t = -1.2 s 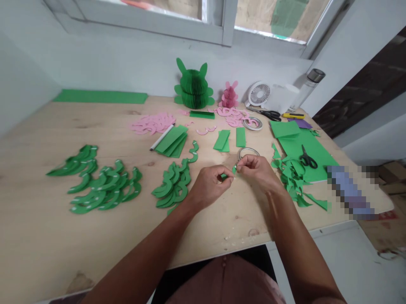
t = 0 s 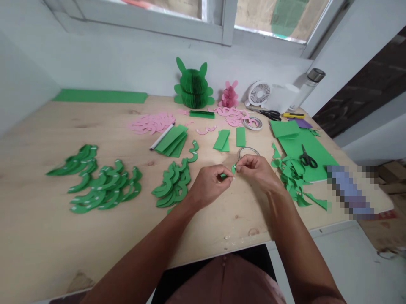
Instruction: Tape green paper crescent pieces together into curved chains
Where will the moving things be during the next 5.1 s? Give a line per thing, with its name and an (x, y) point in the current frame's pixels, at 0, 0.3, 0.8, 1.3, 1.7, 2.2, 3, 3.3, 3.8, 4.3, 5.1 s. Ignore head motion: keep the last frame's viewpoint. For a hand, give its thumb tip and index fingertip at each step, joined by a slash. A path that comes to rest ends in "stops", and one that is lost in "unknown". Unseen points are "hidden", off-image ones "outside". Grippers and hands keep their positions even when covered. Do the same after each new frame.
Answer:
left hand: (229, 179)/(234, 181) (229, 179)/(234, 181) (230, 178)/(234, 181) (230, 179)/(234, 181) (230, 180)/(234, 182) (230, 180)/(234, 182) (230, 179)/(233, 182) (230, 179)/(233, 182) (231, 176)/(233, 178) (232, 173)/(231, 173) (229, 170)/(226, 167)

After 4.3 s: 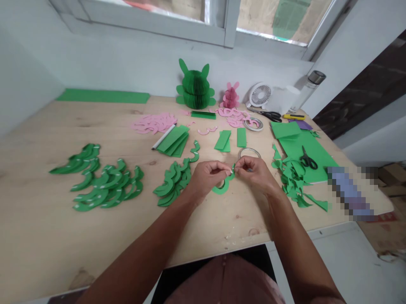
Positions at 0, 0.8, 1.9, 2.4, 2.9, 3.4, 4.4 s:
left hand: (233, 173)/(232, 173) (230, 170)/(227, 167) (229, 162)/(230, 172) (227, 163)/(231, 172) (230, 167)/(230, 176) (231, 166)/(230, 175) (227, 160)/(230, 165)

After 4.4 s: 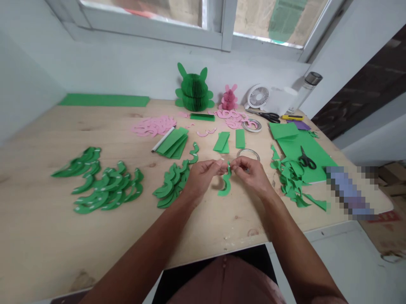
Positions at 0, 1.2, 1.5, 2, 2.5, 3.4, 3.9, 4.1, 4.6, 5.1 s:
left hand: (225, 161)/(229, 166) (223, 162)/(228, 166) (223, 163)/(228, 164) (226, 170)/(229, 166) (225, 170)/(228, 166) (226, 170)/(228, 166) (225, 169)/(224, 166) (225, 169)/(224, 165) (226, 169)/(224, 163) (229, 169)/(231, 172)

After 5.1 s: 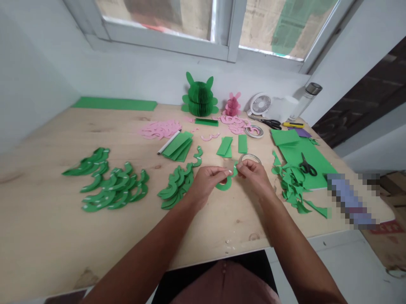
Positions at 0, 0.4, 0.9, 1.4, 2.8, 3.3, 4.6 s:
green paper crescent chain: (230, 178) (234, 179) (228, 169) (227, 169) (227, 173) (227, 173) (227, 169)
left hand: (232, 173)/(234, 176) (234, 177)/(236, 180) (228, 168)/(230, 166) (227, 169)/(228, 168) (228, 171)/(229, 171) (227, 171)/(229, 172) (226, 172)/(226, 168)
right hand: (236, 165)/(239, 170) (238, 165)/(241, 172) (238, 166)/(236, 165) (233, 170)/(230, 168) (231, 171)/(227, 171) (231, 171)/(227, 171) (232, 169)/(233, 169)

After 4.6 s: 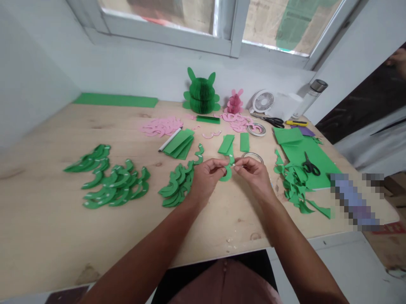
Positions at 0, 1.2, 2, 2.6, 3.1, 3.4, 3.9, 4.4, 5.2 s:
left hand: (228, 170)/(228, 166) (227, 166)/(226, 167) (227, 167)/(226, 167) (227, 167)/(227, 168) (230, 171)/(227, 166) (230, 171)/(227, 166) (229, 173)/(226, 165) (226, 170)/(220, 161) (231, 173)/(226, 166)

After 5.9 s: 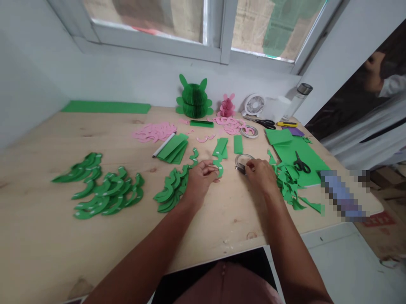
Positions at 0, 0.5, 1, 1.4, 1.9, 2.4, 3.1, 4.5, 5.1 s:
blue utility knife: (246, 171) (245, 171) (238, 171) (233, 173) (232, 175) (232, 172) (247, 167) (258, 178) (258, 178)
left hand: (222, 172)/(216, 165) (219, 173)/(208, 154) (217, 175)/(220, 170) (221, 173)/(222, 167) (221, 171)/(222, 173) (221, 171)/(221, 172) (223, 171)/(224, 172) (220, 173)/(226, 173) (222, 175)/(228, 173)
right hand: (248, 168)/(246, 168) (247, 166)/(245, 168) (239, 163)/(240, 167) (233, 166)/(234, 171) (232, 168)/(233, 171) (233, 168)/(234, 171) (252, 163)/(250, 164) (227, 173)/(226, 173) (229, 173)/(229, 174)

